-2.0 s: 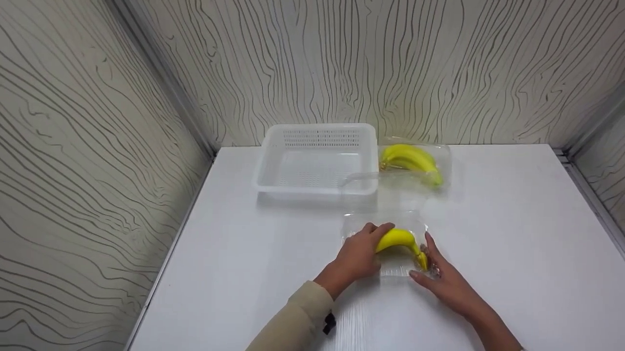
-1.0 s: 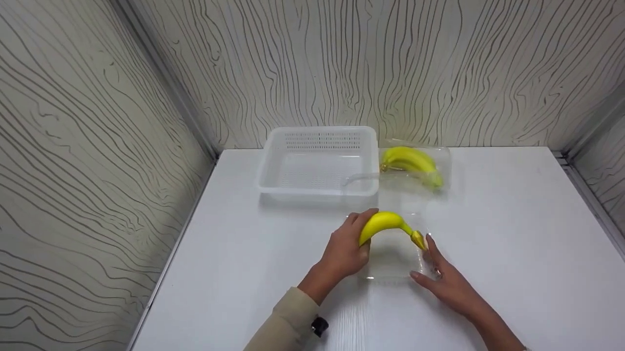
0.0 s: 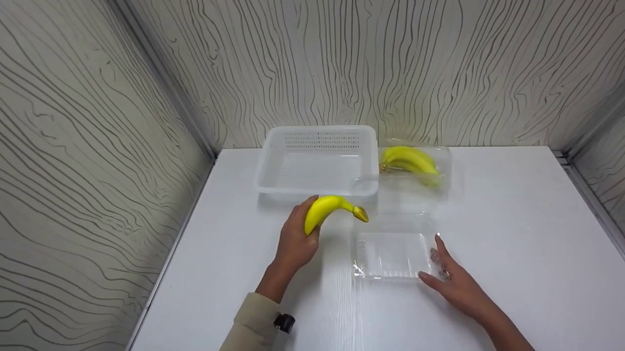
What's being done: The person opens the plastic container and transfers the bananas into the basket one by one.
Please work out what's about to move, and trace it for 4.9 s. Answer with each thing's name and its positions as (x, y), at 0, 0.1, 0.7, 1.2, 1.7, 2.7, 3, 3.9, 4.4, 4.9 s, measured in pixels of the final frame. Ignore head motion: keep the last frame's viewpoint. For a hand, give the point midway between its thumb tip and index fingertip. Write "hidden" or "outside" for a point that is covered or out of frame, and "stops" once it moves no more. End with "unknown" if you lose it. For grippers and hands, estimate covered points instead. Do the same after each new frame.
yellow banana: (323, 206) (317, 205) (296, 184) (278, 154) (281, 143) (288, 157) (290, 159) (288, 158) (285, 163) (285, 163)
left hand: (327, 220) (321, 217) (304, 198) (286, 169) (286, 158) (289, 171) (292, 176) (293, 174) (289, 167) (316, 186)

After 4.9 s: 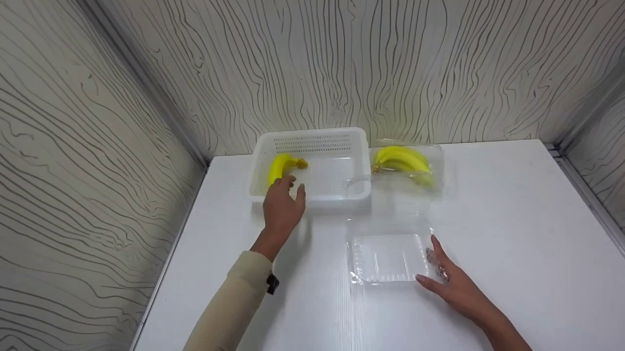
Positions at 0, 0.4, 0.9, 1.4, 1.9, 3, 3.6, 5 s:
clear plastic clamshell container: (392, 247) (392, 247) (394, 246) (407, 247) (434, 245) (477, 234) (488, 230) (496, 213)
left hand: (308, 191) (353, 238) (374, 260) (387, 259) (413, 255) (440, 245) (451, 244) (471, 243)
right hand: (432, 262) (432, 262) (434, 262) (447, 264) (477, 266) (520, 259) (535, 256) (555, 250)

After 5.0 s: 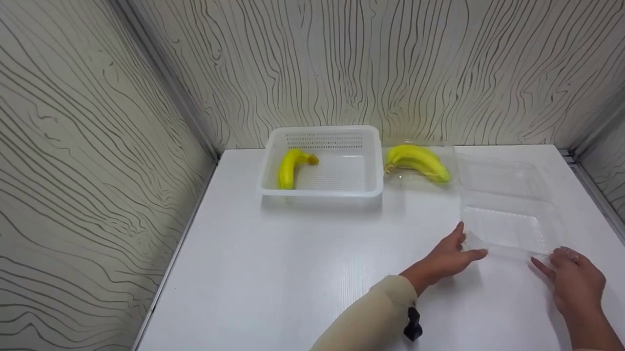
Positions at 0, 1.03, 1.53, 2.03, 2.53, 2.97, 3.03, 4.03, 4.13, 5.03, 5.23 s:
clear plastic clamshell container: (509, 216) hidden hidden hidden (532, 193) stops
clear plastic clamshell container with bananas: (420, 164) (420, 164) (420, 164) (420, 164) (420, 164) (420, 164) (420, 164) (421, 165) (420, 165) (424, 176) (427, 184)
left hand: (483, 245) (432, 248) (388, 254) (377, 257) (374, 255) (372, 252) (372, 251) (374, 245) (374, 245) (377, 246) (384, 245)

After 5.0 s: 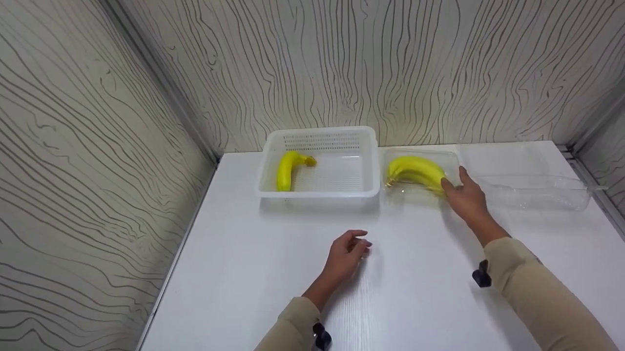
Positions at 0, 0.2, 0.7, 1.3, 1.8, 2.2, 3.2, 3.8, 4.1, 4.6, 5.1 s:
clear plastic clamshell container with bananas: (420, 175) (423, 183) (427, 209) (425, 230) (424, 233) stops
left hand: (375, 246) (381, 245) (401, 227) (428, 242) (452, 248) (458, 247) (463, 249) stops
right hand: (460, 179) (464, 189) (471, 216) unknown

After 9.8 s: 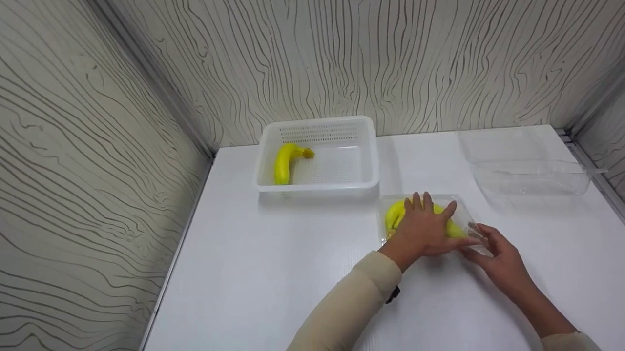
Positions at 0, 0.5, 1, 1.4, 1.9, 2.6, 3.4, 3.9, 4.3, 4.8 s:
left hand: (473, 230) (465, 232) (445, 233) (429, 228) (427, 221) (427, 212) (428, 214) (427, 194) (402, 174) (394, 174)
right hand: (471, 242) (463, 235) (462, 236) (466, 230) (466, 234) (468, 231) (468, 231) (472, 234) stops

